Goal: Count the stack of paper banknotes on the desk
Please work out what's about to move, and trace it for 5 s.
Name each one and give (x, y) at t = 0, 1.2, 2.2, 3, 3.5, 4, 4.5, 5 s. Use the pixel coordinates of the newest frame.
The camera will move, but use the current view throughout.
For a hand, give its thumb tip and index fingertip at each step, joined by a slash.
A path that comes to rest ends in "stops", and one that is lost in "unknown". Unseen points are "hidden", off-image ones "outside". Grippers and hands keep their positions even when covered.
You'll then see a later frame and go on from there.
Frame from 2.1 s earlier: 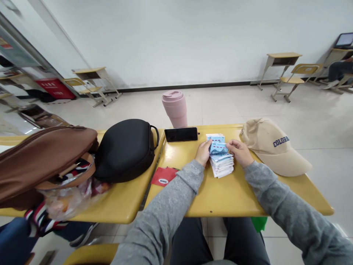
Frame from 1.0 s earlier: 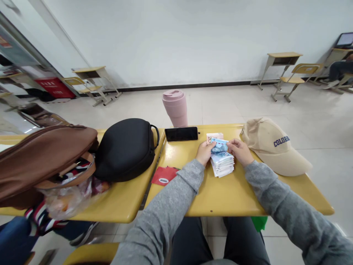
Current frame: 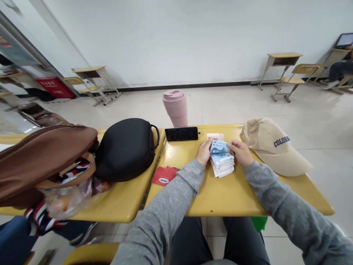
left hand: (212, 137)/(216, 140) (217, 141)/(218, 141) (216, 139)/(217, 142) (215, 138)/(216, 142) (218, 142)/(218, 142) (220, 144)/(218, 143) (215, 139)/(217, 143) (214, 138)/(216, 142)

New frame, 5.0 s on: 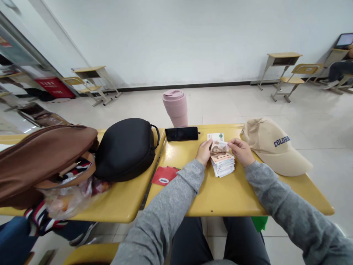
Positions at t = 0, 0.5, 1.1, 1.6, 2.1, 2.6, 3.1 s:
stack of paper banknotes: (221, 155) (221, 155) (221, 155) (222, 156) (223, 158) (222, 160) (223, 165)
left hand: (214, 138)/(216, 142) (213, 138)/(215, 142) (213, 139)/(215, 141) (215, 140)/(216, 140) (220, 144)/(221, 145) (211, 137)/(215, 145) (226, 157)/(226, 157)
right hand: (227, 143)/(230, 147) (227, 144)/(229, 147) (228, 143)/(228, 147) (227, 144)/(229, 144) (227, 144)/(228, 146) (229, 143)/(228, 147) (205, 134)/(203, 125)

